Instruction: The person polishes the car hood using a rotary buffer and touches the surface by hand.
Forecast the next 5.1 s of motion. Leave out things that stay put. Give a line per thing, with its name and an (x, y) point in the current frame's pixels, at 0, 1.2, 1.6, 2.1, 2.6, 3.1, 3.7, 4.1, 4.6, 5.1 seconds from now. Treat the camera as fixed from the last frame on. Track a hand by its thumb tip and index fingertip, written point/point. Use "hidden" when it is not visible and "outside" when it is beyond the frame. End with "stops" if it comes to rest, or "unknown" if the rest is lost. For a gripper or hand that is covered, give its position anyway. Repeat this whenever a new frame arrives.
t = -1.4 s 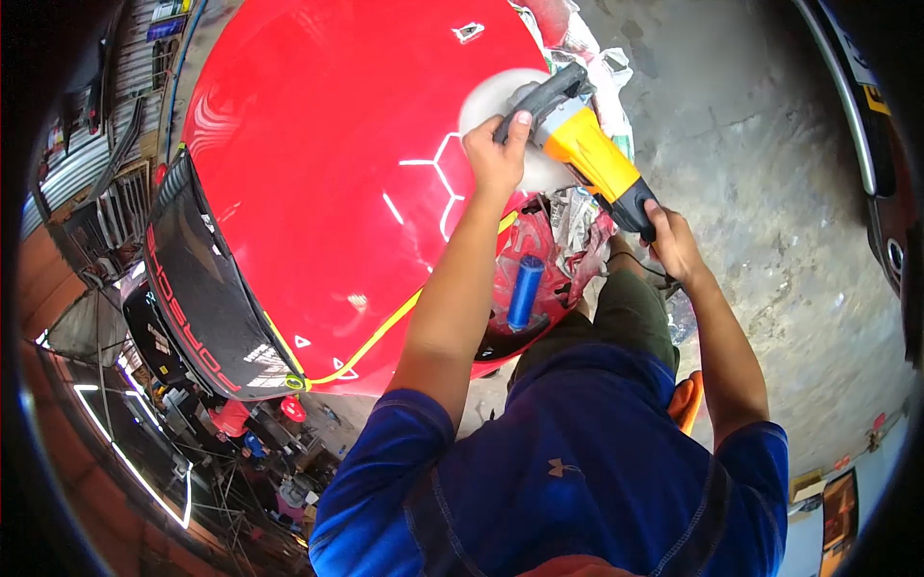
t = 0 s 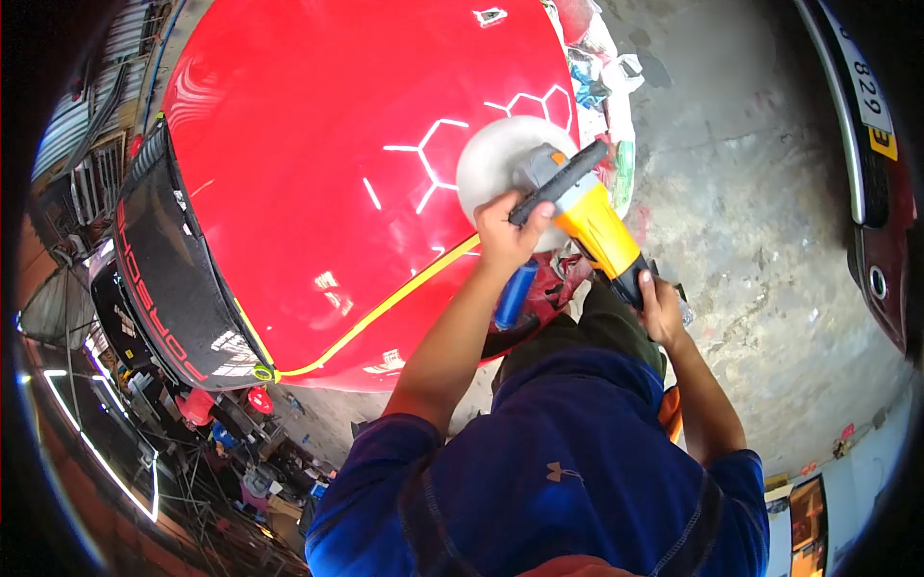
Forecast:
yellow rotary buffer with white pad: (583, 213) (572, 195) (530, 214) (400, 284) (458, 257) (531, 215) (494, 229) (373, 267) (396, 248) (448, 211)
left hand: (551, 203)/(520, 221) (542, 181)/(523, 193) (489, 220)/(471, 226) (344, 328)/(364, 323) (394, 289)/(406, 287) (483, 217)/(469, 225) (434, 236)/(430, 245) (321, 309)/(348, 308) (342, 286)/(369, 281) (385, 235)/(401, 244)
right hand: (644, 270)/(635, 298) (640, 271)/(628, 273) (609, 283)/(602, 282) (479, 315)/(508, 305) (537, 298)/(557, 288) (610, 280)/(614, 294) (577, 287)/(590, 295) (448, 304)/(499, 293) (471, 287)/(521, 278) (530, 259)/(575, 253)

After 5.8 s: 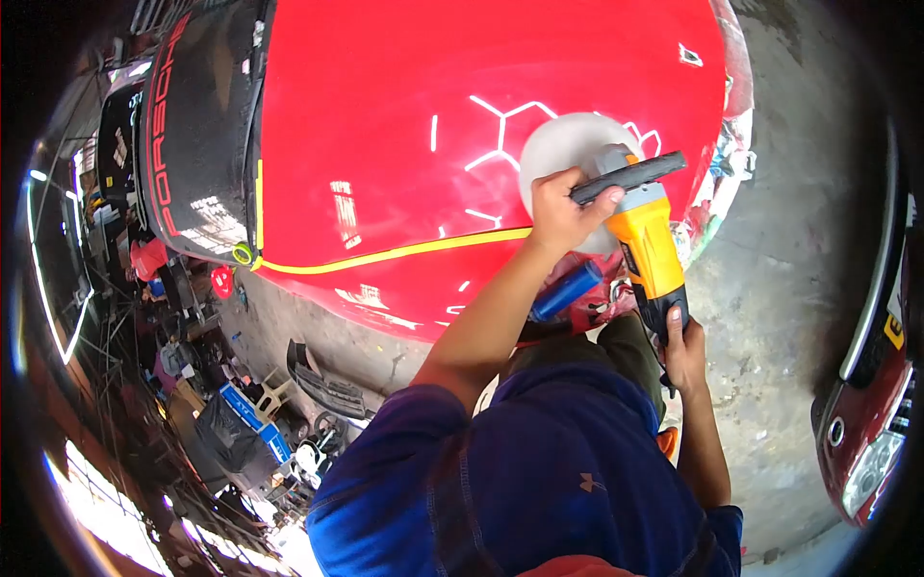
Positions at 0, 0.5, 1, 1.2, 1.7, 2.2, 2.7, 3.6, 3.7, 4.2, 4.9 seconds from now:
yellow rotary buffer with white pad: (640, 224) (395, 214) (439, 206) (487, 204) (599, 204) (570, 234) (375, 250) (616, 234) (635, 239) (444, 222) (368, 216)
left hand: (618, 192)/(584, 199) (334, 236)/(357, 249) (377, 229)/(398, 238) (419, 221)/(436, 231) (545, 196)/(529, 213) (520, 222)/(507, 240) (343, 265)/(362, 268) (567, 235)/(551, 252) (591, 234)/(573, 249) (404, 245)/(416, 261) (351, 261)/(373, 266)
right hand: (673, 306)/(663, 327) (452, 269)/(505, 269) (501, 264)/(558, 263) (549, 269)/(600, 266) (655, 285)/(684, 292) (638, 308)/(654, 323) (423, 293)/(481, 273) (687, 302)/(710, 309) (703, 304)/(716, 319) (517, 258)/(558, 229) (421, 214)/(459, 174)

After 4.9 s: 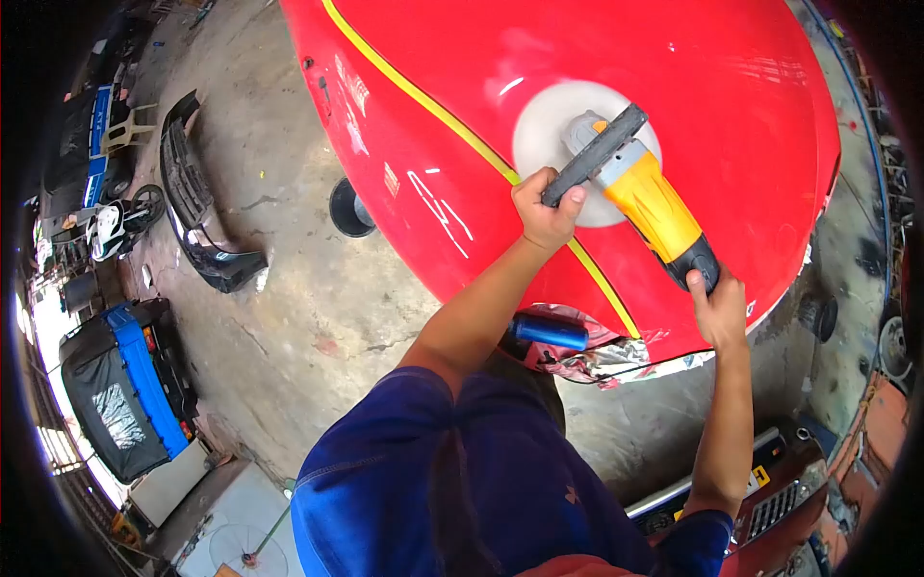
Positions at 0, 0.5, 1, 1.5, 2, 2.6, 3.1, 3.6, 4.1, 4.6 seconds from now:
yellow rotary buffer with white pad: (635, 185) (691, 281) (700, 297) (633, 170) (706, 292) (627, 164) (666, 203) (699, 259) (641, 176) (666, 214)
left hand: (585, 189)/(556, 199) (655, 297)/(632, 284) (669, 305)/(640, 295) (588, 180)/(563, 181) (674, 314)/(647, 303) (582, 184)/(556, 186) (628, 230)/(597, 224) (664, 282)/(633, 274) (596, 195)/(566, 187) (629, 236)/(595, 220)
right hand: (687, 269)/(706, 270) (720, 348)/(737, 343) (717, 365)/(731, 358) (689, 248)/(711, 247) (732, 360)/(754, 351) (681, 245)/(712, 234) (711, 275)/(742, 261) (729, 328)/(756, 318) (685, 254)/(715, 246) (701, 283)/(729, 275)

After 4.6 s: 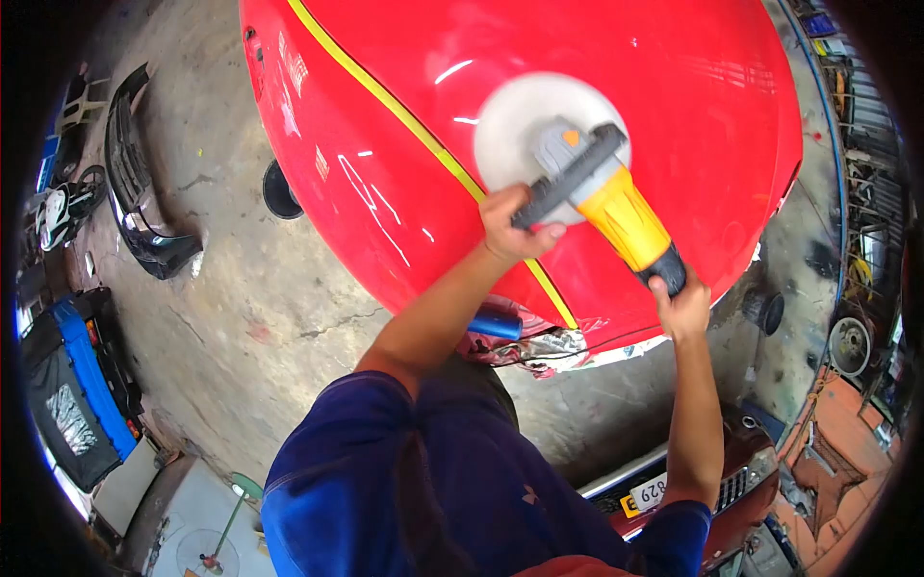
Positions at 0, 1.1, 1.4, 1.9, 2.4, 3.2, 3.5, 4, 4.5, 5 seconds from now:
yellow rotary buffer with white pad: (611, 203) (568, 135) (636, 244) (628, 229) (578, 147) (636, 251) (561, 131) (592, 172) (608, 199) (626, 238)
left hand: (567, 225)/(529, 206) (511, 155)/(488, 154) (593, 273)/(562, 259) (585, 246)/(553, 233) (527, 163)/(495, 158) (596, 259)/(563, 249) (501, 135)/(470, 142) (537, 185)/(511, 170) (564, 216)/(522, 212) (585, 258)/(547, 245)
right hand: (646, 277)/(675, 270) (632, 222)/(667, 219) (674, 321)/(701, 310) (663, 311)/(687, 299) (626, 238)/(658, 240) (663, 332)/(679, 323) (615, 227)/(645, 229) (637, 261)/(667, 260) (649, 286)/(677, 281) (658, 316)/(682, 307)

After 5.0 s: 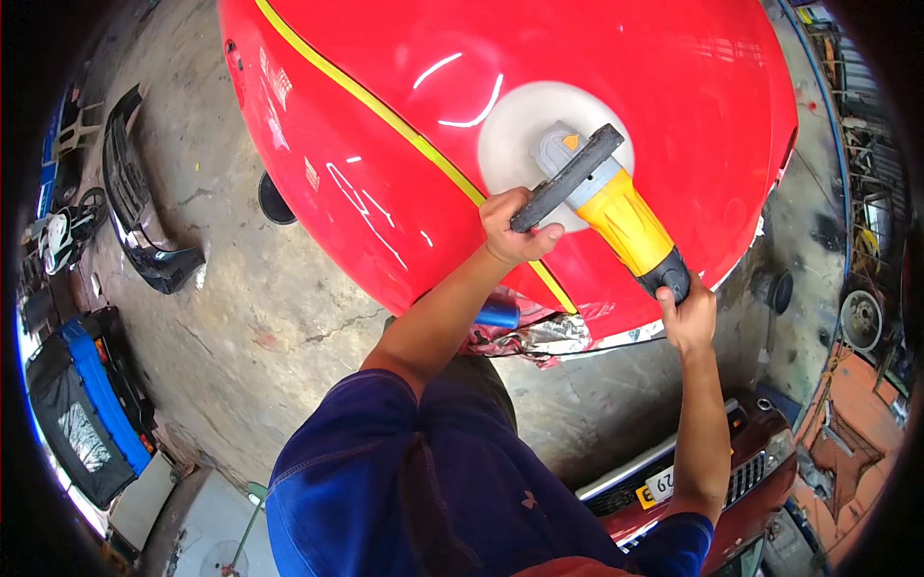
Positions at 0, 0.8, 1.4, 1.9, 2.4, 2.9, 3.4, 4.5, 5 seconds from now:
yellow rotary buffer with white pad: (609, 206) (651, 289) (640, 284) (507, 61) (595, 154) (657, 262) (625, 251) (674, 272) (569, 32)
left hand: (564, 228)/(526, 220) (622, 311)/(591, 294) (637, 282)/(591, 256) (404, 26)/(404, 62) (538, 128)/(506, 132) (654, 254)/(612, 229) (645, 220)/(616, 212) (716, 258)/(690, 234) outside
right hand: (652, 288)/(680, 279) (672, 351)/(689, 345) (638, 354)/(636, 355) (556, 161)/(573, 192) (621, 243)/(628, 258) (652, 327)/(647, 330) (605, 328)/(575, 321) (633, 339)/(587, 342) (582, 125)/(548, 157)

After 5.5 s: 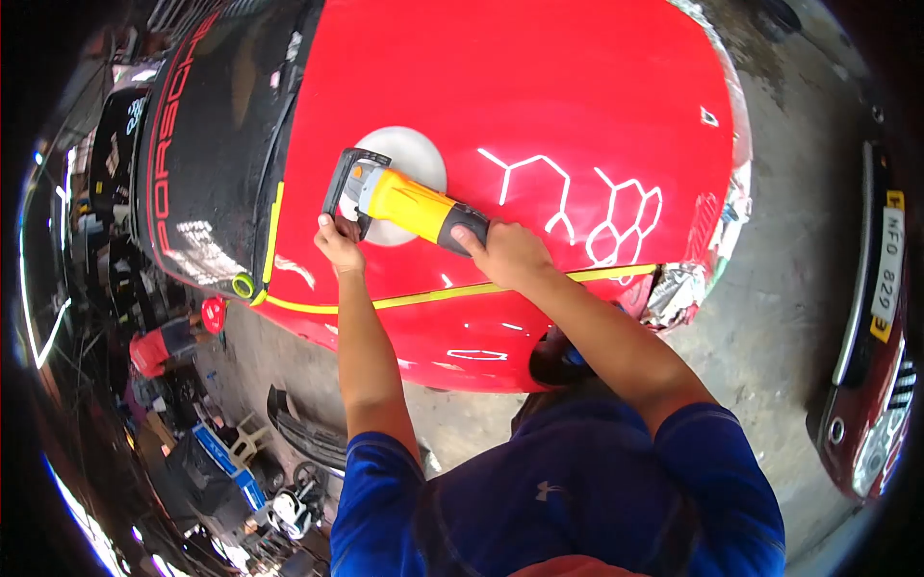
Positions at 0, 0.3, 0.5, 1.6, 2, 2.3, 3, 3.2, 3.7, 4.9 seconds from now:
yellow rotary buffer with white pad: (396, 199) (536, 158) (646, 166) (432, 228) (443, 252) (630, 222) (668, 274) (576, 269) (485, 288) (527, 317)
left hand: (318, 215)/(343, 235) (455, 142)/(459, 177) (607, 130)/(597, 139) (356, 214)/(366, 245) (357, 257)/(381, 279) (577, 196)/(568, 223) (699, 243)/(671, 232) (561, 223)/(537, 236) (404, 267)/(418, 299) (455, 287)/(464, 308)
right hand: (460, 232)/(494, 242) (599, 218)/(606, 242) (686, 233)/(674, 255) (498, 275)/(512, 292) (515, 291)/(535, 304) (671, 280)/(660, 291) (677, 338)/(645, 350) (611, 331)/(584, 358) (556, 332)/(563, 352) (595, 355)/(597, 383)

